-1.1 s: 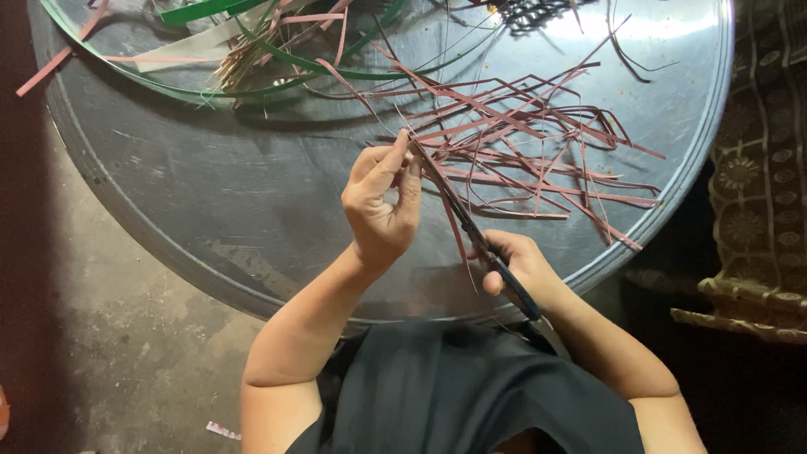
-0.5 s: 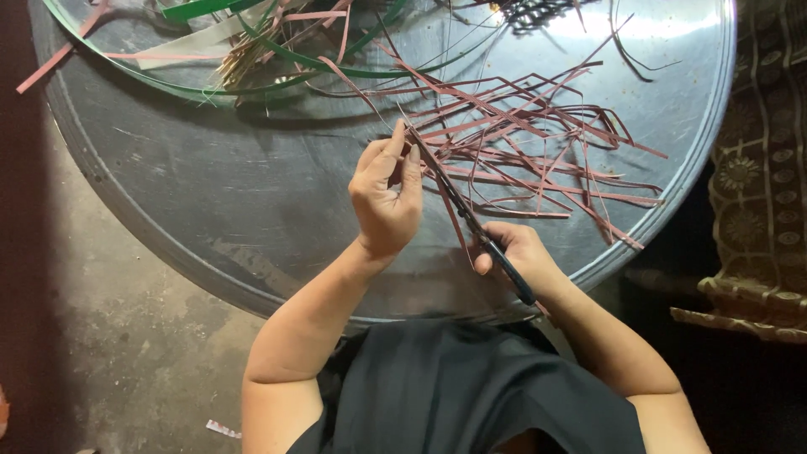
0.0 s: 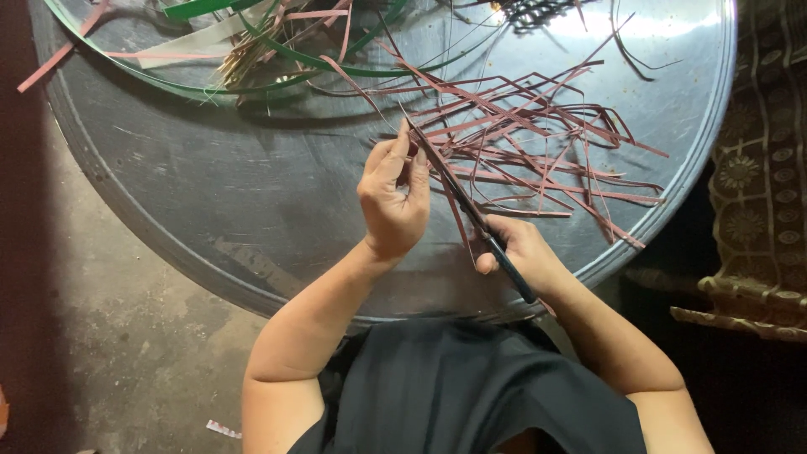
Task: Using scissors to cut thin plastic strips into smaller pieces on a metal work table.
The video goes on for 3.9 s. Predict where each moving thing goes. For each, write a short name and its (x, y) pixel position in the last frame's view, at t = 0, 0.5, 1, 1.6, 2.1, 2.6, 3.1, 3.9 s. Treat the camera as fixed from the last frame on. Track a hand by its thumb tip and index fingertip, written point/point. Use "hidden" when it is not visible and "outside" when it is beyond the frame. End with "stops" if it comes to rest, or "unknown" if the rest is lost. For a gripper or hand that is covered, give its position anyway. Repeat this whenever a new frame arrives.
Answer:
large black scissors: (472, 214) (474, 215) (476, 212) (652, 217) (507, 248) (494, 160) (506, 151) (501, 159)
thin pink plastic strip: (439, 177) (441, 175) (445, 167) (417, 123) hidden hidden hidden hidden
left hand: (417, 153)/(404, 123) (420, 154)/(405, 125) (427, 146)/(420, 138) (354, 108)/(344, 111) (338, 89)/(353, 77) (329, 23)/(310, 34) (354, 2)/(335, 22) outside
right hand: (472, 268)/(483, 249) (468, 261)/(485, 249) (469, 256)/(481, 243) (665, 285)/(603, 246) (522, 295)/(503, 278) (489, 202)/(488, 187) (489, 196)/(494, 174) (493, 205)/(492, 178)

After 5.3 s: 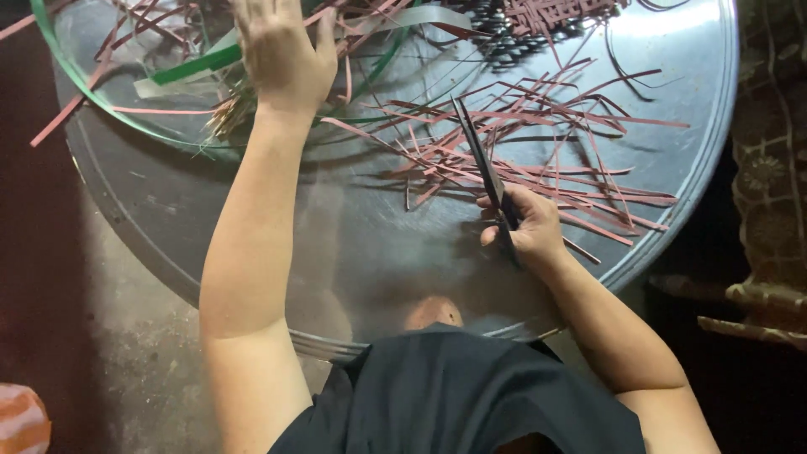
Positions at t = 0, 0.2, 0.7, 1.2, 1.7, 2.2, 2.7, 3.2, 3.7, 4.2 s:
large black scissors: (489, 184) (489, 186) (492, 185) (491, 184) (489, 186) (488, 187) (486, 185) (485, 184) (457, 199) (456, 213)
long pink plastic strip: hidden hidden hidden hidden hidden (316, 11) (242, 31) (144, 56) (7, 93) (66, 200)
wide green plastic strap: (208, 62) (221, 71) (244, 90) (248, 99) stops
translucent white plastic strip: (183, 79) (189, 71) (201, 86) (208, 96) stops
left hand: (328, 8)/outside (327, 44)/(319, 31) (371, 52)/(368, 21) (248, 27)/(243, 51) (261, 45)/(257, 52) (327, 26)/(324, 12) (251, 27)/(249, 18) (233, 131)/(234, 125) (55, 92)/(46, 77) outside
right hand: (483, 233)/(485, 200) (482, 235)/(485, 201) (484, 238)/(485, 202) (482, 236)/(486, 200) (481, 237)/(484, 203) (478, 236)/(484, 199) (471, 236)/(482, 198) (469, 235)/(479, 195) (471, 235)/(485, 198) (474, 240)/(494, 219)

